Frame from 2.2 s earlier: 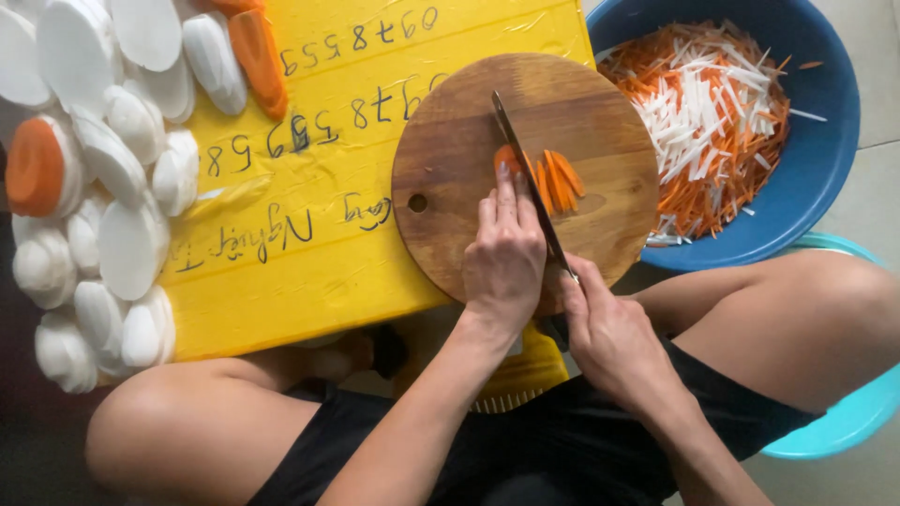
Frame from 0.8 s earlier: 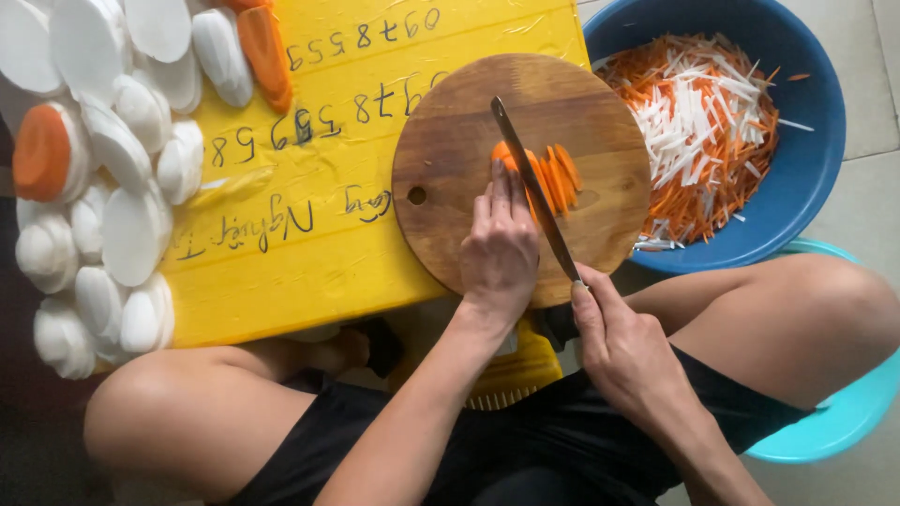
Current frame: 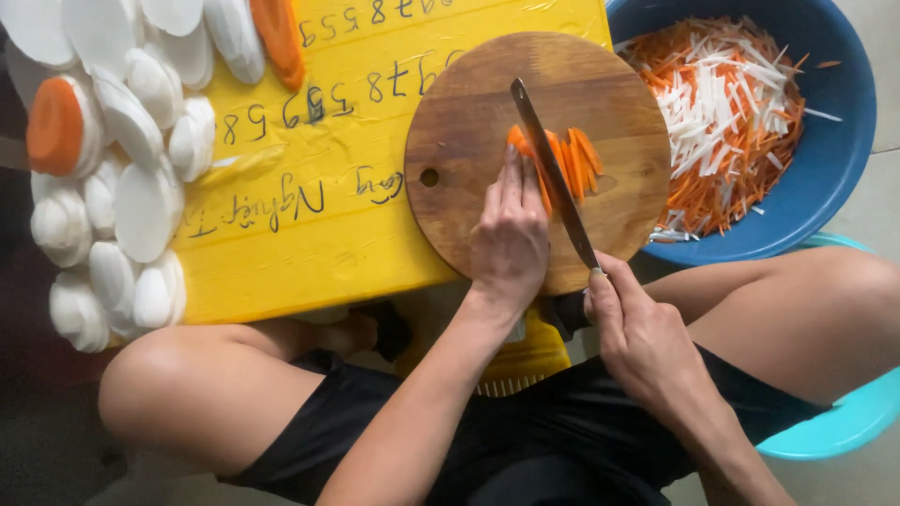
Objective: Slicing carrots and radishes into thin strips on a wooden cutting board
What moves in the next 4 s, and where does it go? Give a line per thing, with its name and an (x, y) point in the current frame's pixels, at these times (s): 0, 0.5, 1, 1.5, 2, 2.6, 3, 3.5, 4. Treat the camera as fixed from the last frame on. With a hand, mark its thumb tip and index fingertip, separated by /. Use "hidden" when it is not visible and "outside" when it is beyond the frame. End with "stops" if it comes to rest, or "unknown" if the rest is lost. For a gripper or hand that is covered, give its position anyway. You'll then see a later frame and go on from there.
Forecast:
left hand: (523, 203)/(524, 152) (520, 205)/(524, 152) (522, 209)/(524, 157) (523, 205)/(525, 154) (518, 209)/(522, 158) (519, 215)/(522, 162) (519, 210)/(523, 160) (515, 221)/(524, 162) (515, 216)/(520, 165)
right hand: (597, 280)/(586, 256) (597, 294)/(585, 268) (601, 279)/(585, 250) (590, 285)/(576, 263) (592, 287)/(578, 258) (582, 270)/(566, 244) (590, 286)/(578, 259) (591, 281)/(582, 260) (597, 293)/(584, 265)

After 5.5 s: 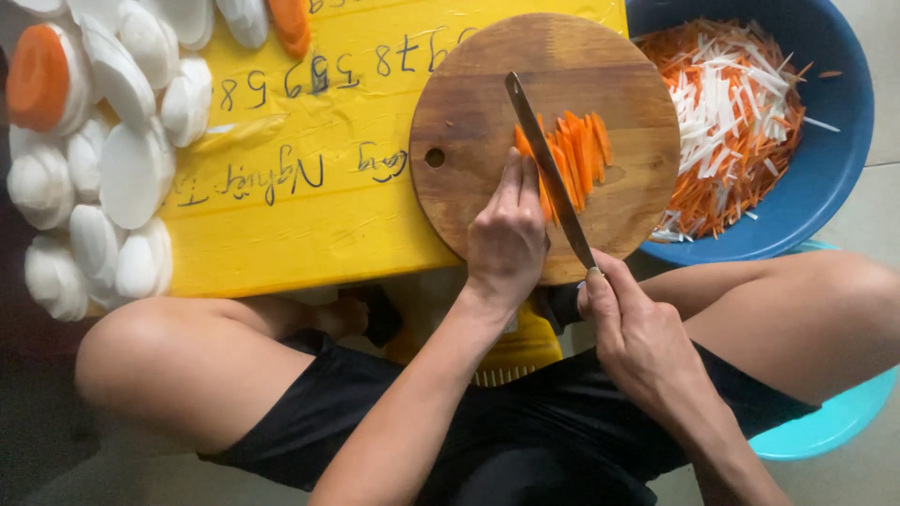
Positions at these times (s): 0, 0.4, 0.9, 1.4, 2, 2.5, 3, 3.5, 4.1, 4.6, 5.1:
kitchen knife: (558, 194) (555, 201) (558, 202) (561, 215) (553, 203) (543, 194) (540, 194) (537, 200) stops
left hand: (518, 211)/(526, 154) (521, 209)/(527, 154) (522, 215)/(526, 158) (520, 214)/(525, 161) (519, 226)/(524, 169) (520, 222)/(527, 170) (513, 193)/(517, 177) (515, 190)/(518, 176) (510, 205)/(514, 193) (514, 200)/(514, 193) (507, 203)/(512, 195)
right hand: (596, 280)/(582, 254) (587, 284)/(573, 264) (591, 290)/(578, 260) (589, 295)/(573, 270) (585, 292)/(569, 259) (563, 273)/(551, 249) (569, 275)/(555, 249) (574, 290)/(561, 258) (561, 281)/(551, 256) (571, 298)/(558, 269) (567, 284)/(555, 259)

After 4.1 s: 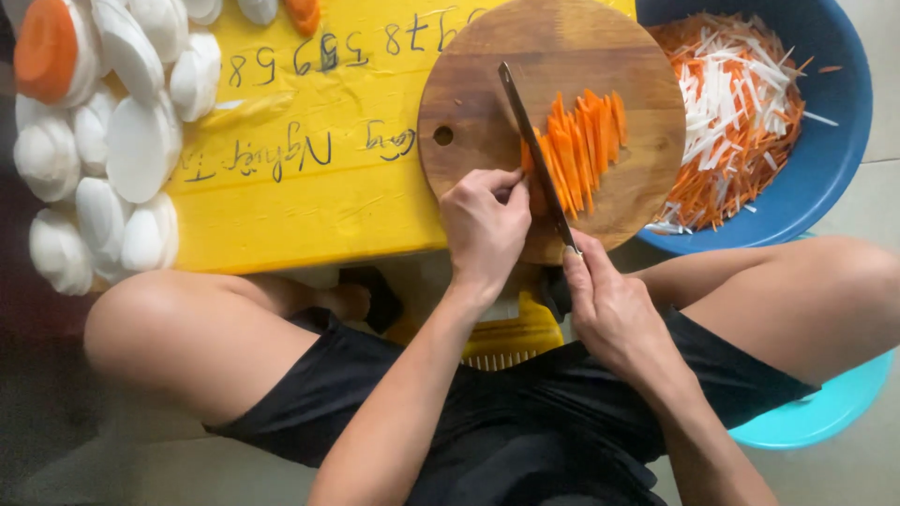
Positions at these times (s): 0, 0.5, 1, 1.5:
right hand: (571, 259)/(561, 236) (581, 275)/(568, 248) (577, 262)/(565, 239) (580, 276)/(566, 246)

